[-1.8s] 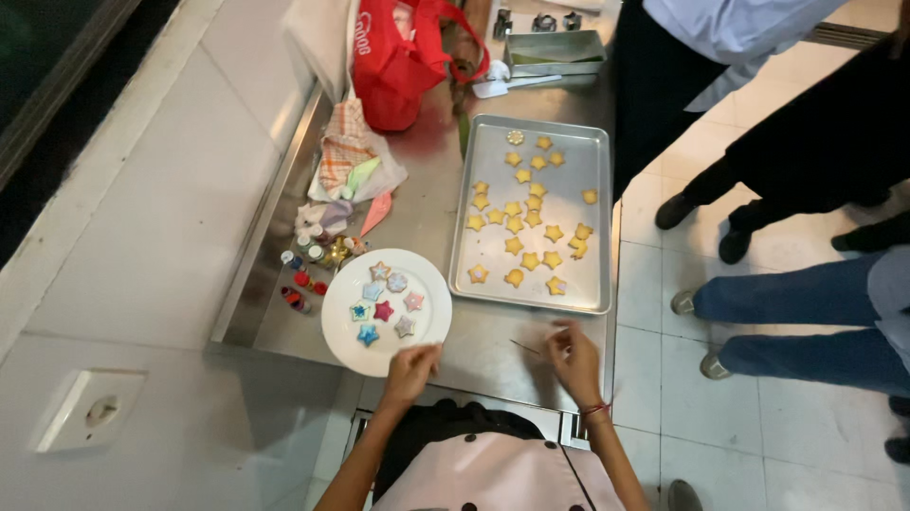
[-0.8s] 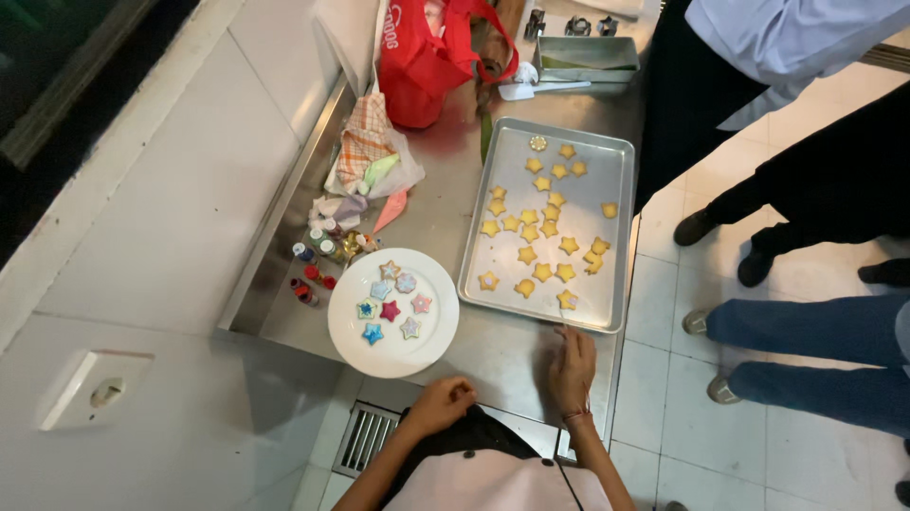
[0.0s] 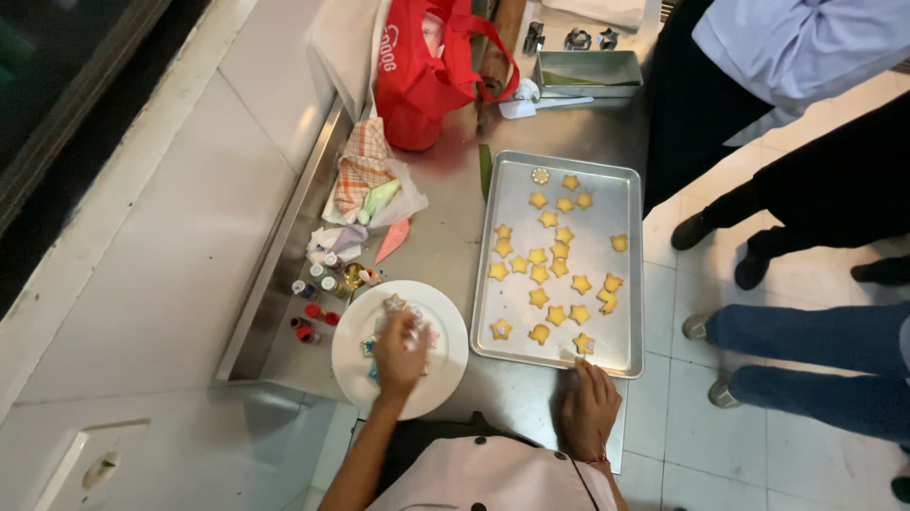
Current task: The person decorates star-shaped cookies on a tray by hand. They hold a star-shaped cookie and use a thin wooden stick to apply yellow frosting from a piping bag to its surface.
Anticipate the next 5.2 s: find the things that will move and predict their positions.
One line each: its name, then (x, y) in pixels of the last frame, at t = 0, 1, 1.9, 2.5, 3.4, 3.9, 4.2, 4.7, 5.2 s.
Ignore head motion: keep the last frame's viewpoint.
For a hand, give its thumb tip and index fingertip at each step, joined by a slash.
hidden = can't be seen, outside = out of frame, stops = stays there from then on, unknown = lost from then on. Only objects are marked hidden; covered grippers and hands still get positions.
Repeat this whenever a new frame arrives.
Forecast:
thin wooden stick: (582, 353) (379, 269) (403, 261) (418, 256) (528, 335) stops
left hand: (426, 327)/(419, 321) (379, 286)/(356, 257) (375, 279)/(359, 255) (382, 283)/(355, 250) (503, 356)/(492, 329) (503, 350)/(495, 329) stops
right hand: (582, 390)/(578, 365) (391, 273)/(390, 273) (370, 279)/(366, 272) (412, 261)/(422, 242) (543, 342)/(535, 336) stops

